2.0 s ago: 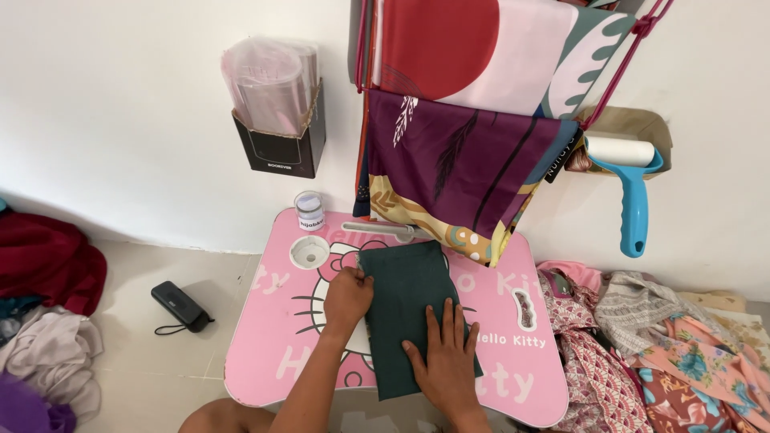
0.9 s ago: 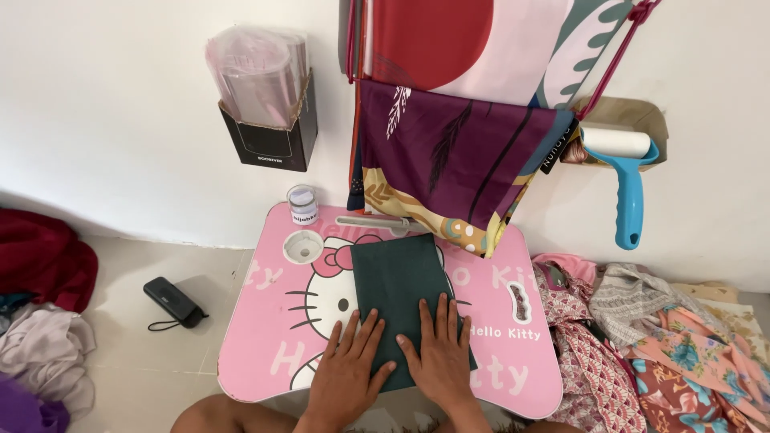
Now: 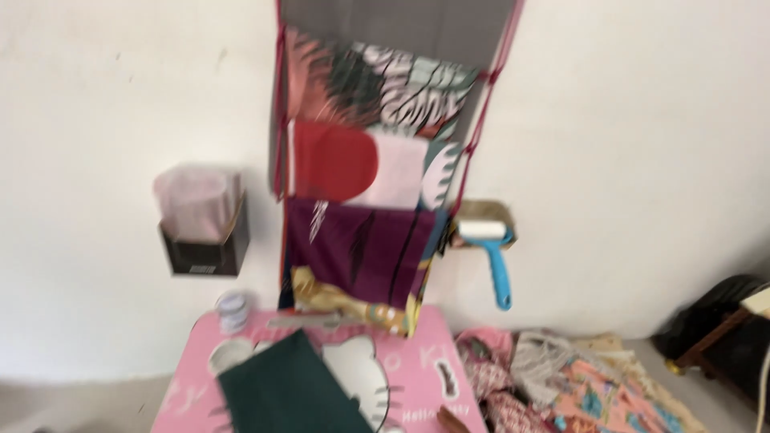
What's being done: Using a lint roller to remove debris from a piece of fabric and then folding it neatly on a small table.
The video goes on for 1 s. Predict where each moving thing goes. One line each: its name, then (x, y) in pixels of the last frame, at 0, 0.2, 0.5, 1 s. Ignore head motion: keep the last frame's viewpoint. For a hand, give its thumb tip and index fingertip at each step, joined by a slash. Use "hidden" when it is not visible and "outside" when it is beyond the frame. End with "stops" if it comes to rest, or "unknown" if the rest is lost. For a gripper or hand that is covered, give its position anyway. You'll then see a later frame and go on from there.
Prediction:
blue lint roller: (492, 250) (492, 250) (492, 250) (525, 261)

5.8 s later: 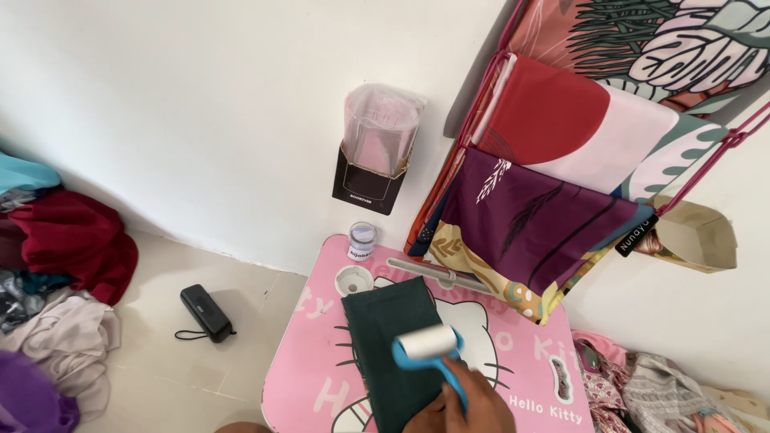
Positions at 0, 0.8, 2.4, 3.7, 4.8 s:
dark green folded fabric: (397, 349) (392, 352) hidden (427, 359) (423, 368)
blue lint roller: (438, 364) (414, 293) (393, 346) (407, 332) (464, 363)
right hand: (446, 384)/(443, 353) (421, 309)/(418, 290) (398, 368)/(395, 343) (415, 353)/(412, 331) (469, 388)/(470, 360)

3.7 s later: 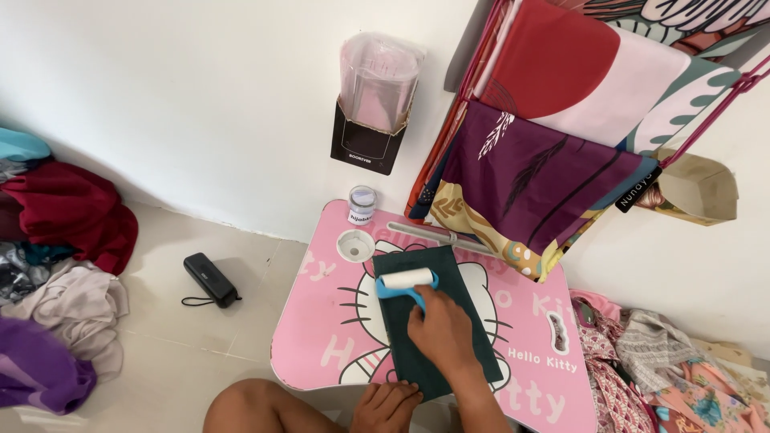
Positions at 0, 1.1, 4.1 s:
dark green folded fabric: (431, 315) (427, 323) (414, 322)
blue lint roller: (410, 290) (467, 316) (425, 269)
left hand: (418, 398)/(422, 394) (426, 408)/(432, 395) (458, 382)/(448, 383)
right hand: (419, 309)/(415, 289) (472, 339)/(472, 314) (430, 288)/(431, 265)

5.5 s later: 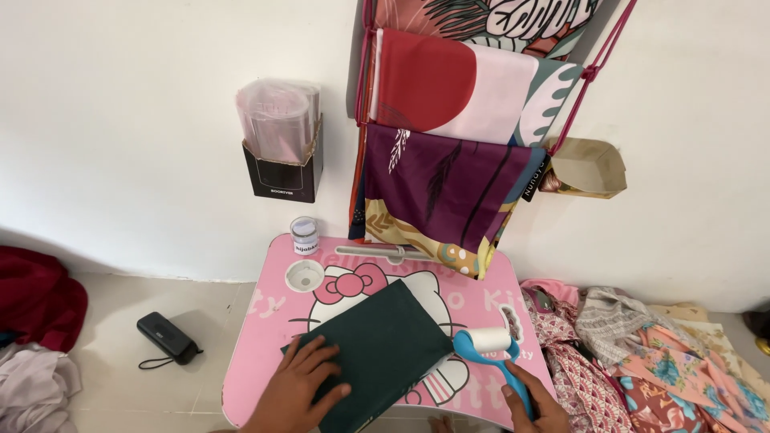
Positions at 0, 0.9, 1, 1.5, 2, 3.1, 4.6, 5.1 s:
dark green folded fabric: (371, 354) (363, 328) (363, 329) (354, 323) (357, 331) (370, 332) (369, 315) (371, 358)
blue lint roller: (497, 362) (421, 358) (410, 359) (330, 345) (408, 373) (444, 321) (597, 200) (594, 209)
left hand: (348, 387)/(343, 378) (301, 348)/(277, 317) (297, 344)/(276, 317) (276, 338)/(266, 318) (286, 347)/(277, 322) (349, 320)/(336, 289) (364, 314)/(346, 285) (364, 376)/(348, 328)
right hand: (507, 385)/(507, 363) (441, 368)/(425, 353) (432, 369)/(412, 354) (351, 354)/(333, 342) (427, 383)/(411, 367) (461, 332)/(451, 314) (600, 221)/(618, 203) outside/(405, 368)

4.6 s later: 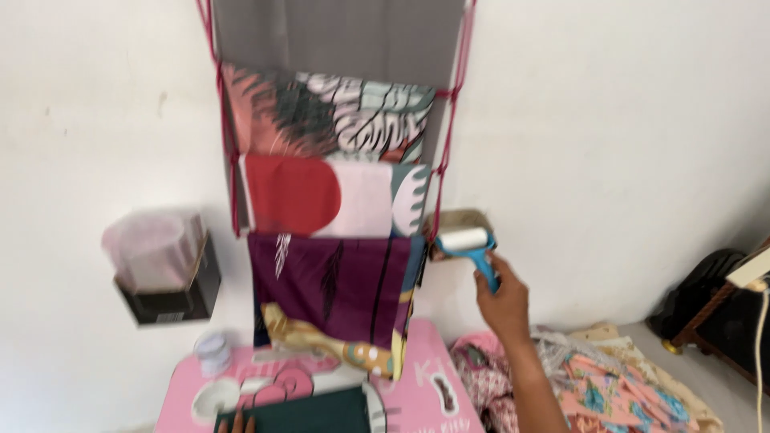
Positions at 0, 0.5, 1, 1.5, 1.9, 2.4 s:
dark green folded fabric: (295, 417) outside outside outside outside outside
left hand: (288, 418)/(266, 388) outside outside outside outside outside
right hand: (481, 272)/(491, 253) outside outside outside outside/(361, 407) outside/(389, 414)

